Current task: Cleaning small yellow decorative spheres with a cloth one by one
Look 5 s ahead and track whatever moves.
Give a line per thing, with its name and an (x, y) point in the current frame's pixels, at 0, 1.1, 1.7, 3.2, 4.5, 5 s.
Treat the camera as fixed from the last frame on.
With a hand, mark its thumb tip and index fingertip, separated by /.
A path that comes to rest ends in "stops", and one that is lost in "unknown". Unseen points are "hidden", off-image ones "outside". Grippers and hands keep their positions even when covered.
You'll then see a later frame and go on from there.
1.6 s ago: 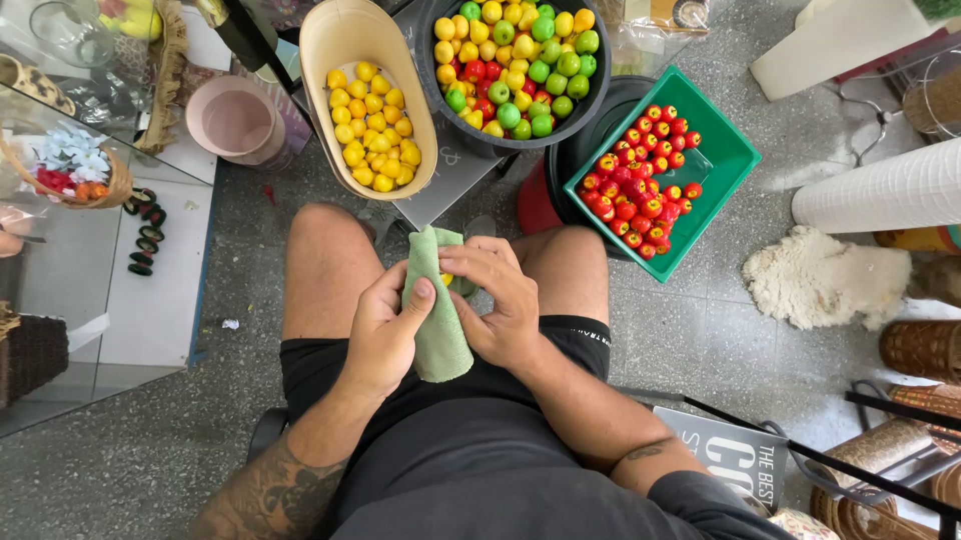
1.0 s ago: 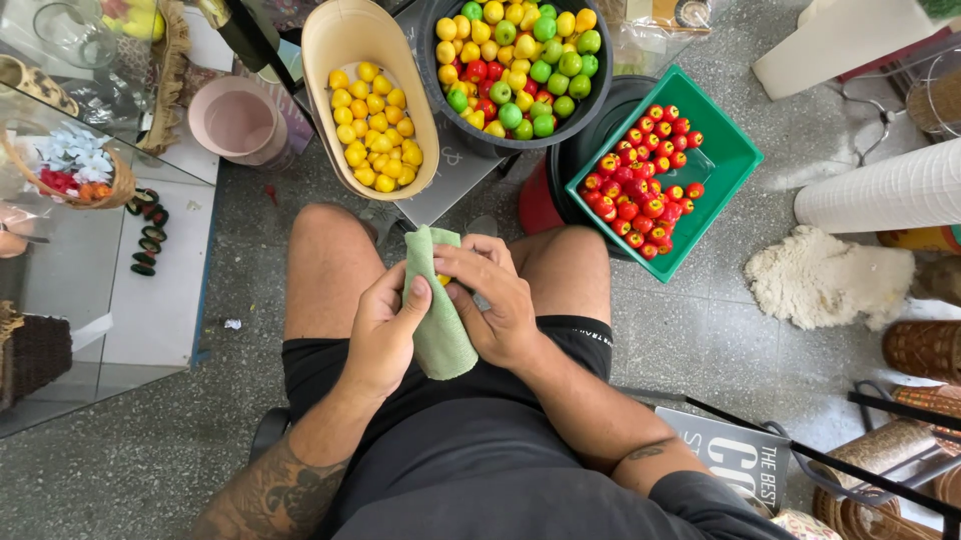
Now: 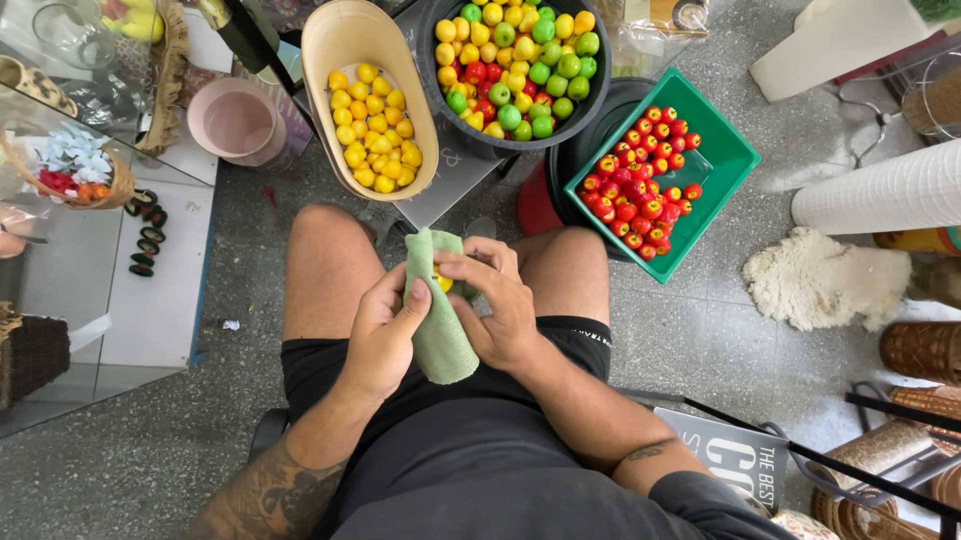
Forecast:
green cloth: (438, 309) (427, 313) (416, 307) (410, 292) (387, 272) (433, 322)
small yellow decorative fruit: (443, 279) (435, 284) (423, 280) hidden hidden hidden
small yellow decorative fruit: hidden hidden hidden hidden (498, 162) (436, 302)
left hand: (424, 278)/(444, 259) (410, 278)/(433, 267) (417, 284)/(423, 271) (412, 269)/(421, 270) (373, 240)/(407, 253) (424, 312)/(438, 268)
right hand: (446, 296)/(443, 266) (432, 304)/(425, 267) (419, 292)/(414, 265) (513, 124)/(513, 119) (489, 174)/(520, 175) (421, 319)/(431, 283)

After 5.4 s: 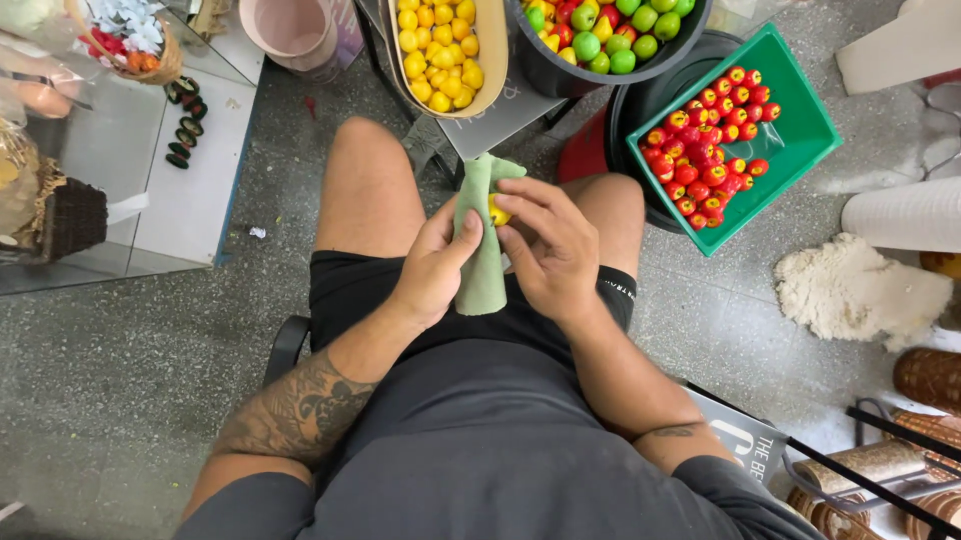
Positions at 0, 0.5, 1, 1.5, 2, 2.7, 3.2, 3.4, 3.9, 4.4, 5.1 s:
small yellow decorative fruit: (499, 210) (503, 206) (510, 204) (522, 206) (513, 207) stops
left hand: (476, 211)/(495, 188) (475, 196)/(497, 212) (467, 196)/(486, 211) (484, 197)/(499, 217) (478, 184)/(498, 210) (473, 187)/(497, 209) stops
right hand: (498, 219)/(497, 194) (506, 217)/(507, 197) (507, 216)/(514, 192) (519, 214)/(518, 185) (509, 217)/(506, 181) (498, 219)/(506, 190) (502, 218)/(506, 184) stops

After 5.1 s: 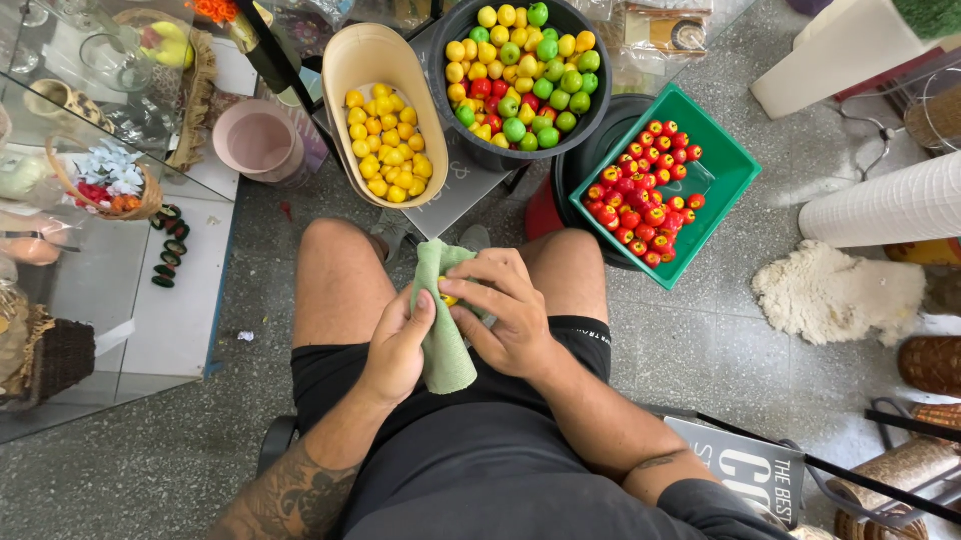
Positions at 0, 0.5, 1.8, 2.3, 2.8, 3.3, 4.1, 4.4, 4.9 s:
small yellow decorative fruit: (449, 295) (459, 286) (454, 295) (457, 298) (461, 298) (459, 294) (466, 286) stops
left hand: (423, 287)/(452, 294) (438, 288)/(462, 262) (430, 290)/(448, 272) (433, 290)/(452, 275) (435, 291)/(453, 272) (435, 293)/(455, 272) (445, 296)/(460, 272) (442, 294)/(462, 276) (441, 290)/(463, 280)
right hand: (449, 306)/(440, 284) (452, 300)/(454, 282) (447, 307)/(443, 280) (451, 312)/(448, 282) (453, 310)/(455, 286) (449, 311)/(453, 294) (457, 303)/(465, 287) stops

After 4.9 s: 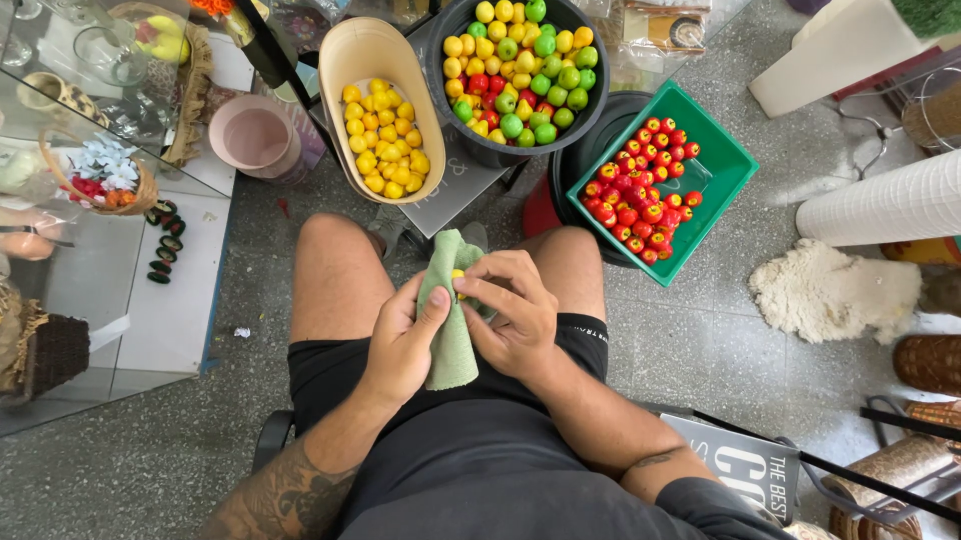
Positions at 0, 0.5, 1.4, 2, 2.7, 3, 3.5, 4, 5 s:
green cloth: (449, 310) (446, 311) (447, 308) (447, 305) (443, 308) (442, 308) (416, 287) (389, 268) (407, 272)
small yellow decorative fruit: (458, 280) (456, 280) (456, 278) (461, 287) (459, 287) (452, 289) (426, 260) (405, 202) hidden
left hand: (438, 286)/(460, 276) (434, 288)/(456, 282) (432, 283)/(458, 277) (435, 282)/(457, 274) (443, 292)/(444, 291) (437, 284)/(451, 292) (415, 266)/(417, 278) (386, 246)/(388, 250) (405, 256)/(413, 257)
right hand: (455, 299)/(456, 283) (447, 298)/(451, 284) (458, 294)/(450, 281) (462, 295)/(451, 271) (458, 299)/(453, 275) (456, 299)/(443, 275) (431, 273)/(423, 248) (408, 213)/(412, 193) (534, 107)/(530, 102)

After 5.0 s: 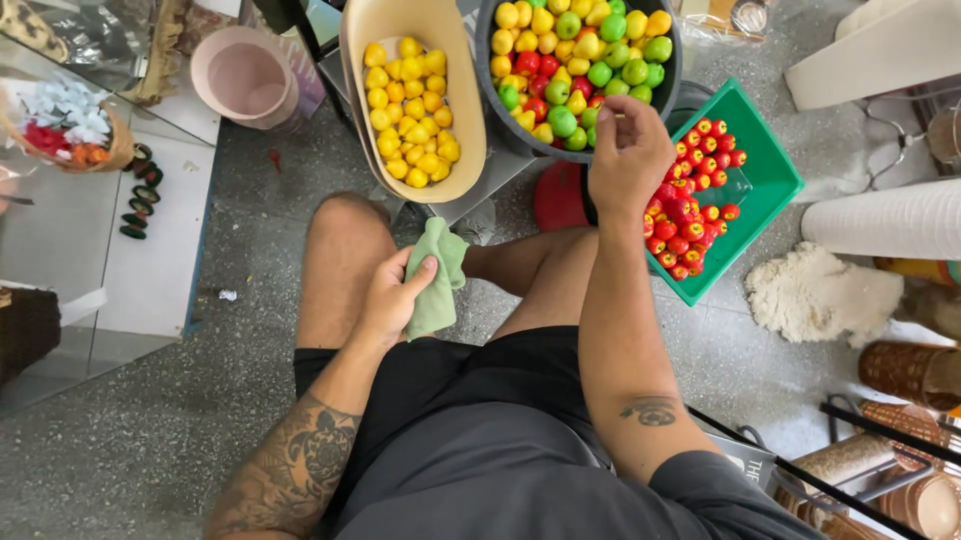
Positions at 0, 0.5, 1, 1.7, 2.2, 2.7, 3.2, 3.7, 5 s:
small yellow decorative fruit: hidden (586, 44) (507, 160) (458, 263) (445, 264) (453, 266) (456, 267) stops
left hand: (434, 260)/(440, 259) (409, 246)/(434, 258) (400, 237)/(451, 252) (437, 254)/(455, 249) (428, 249)/(447, 242) (438, 253)/(451, 244) (438, 249)/(457, 245) (440, 253)/(458, 248) (443, 250)/(458, 257)
right hand: (609, 110)/(604, 104) (589, 57)/(586, 21) (494, 177)/(507, 142) (456, 268)/(451, 248) (442, 271)/(440, 253) (450, 272)/(448, 252) (455, 271)/(447, 256) (456, 271)/(447, 258) (457, 269)/(454, 255)

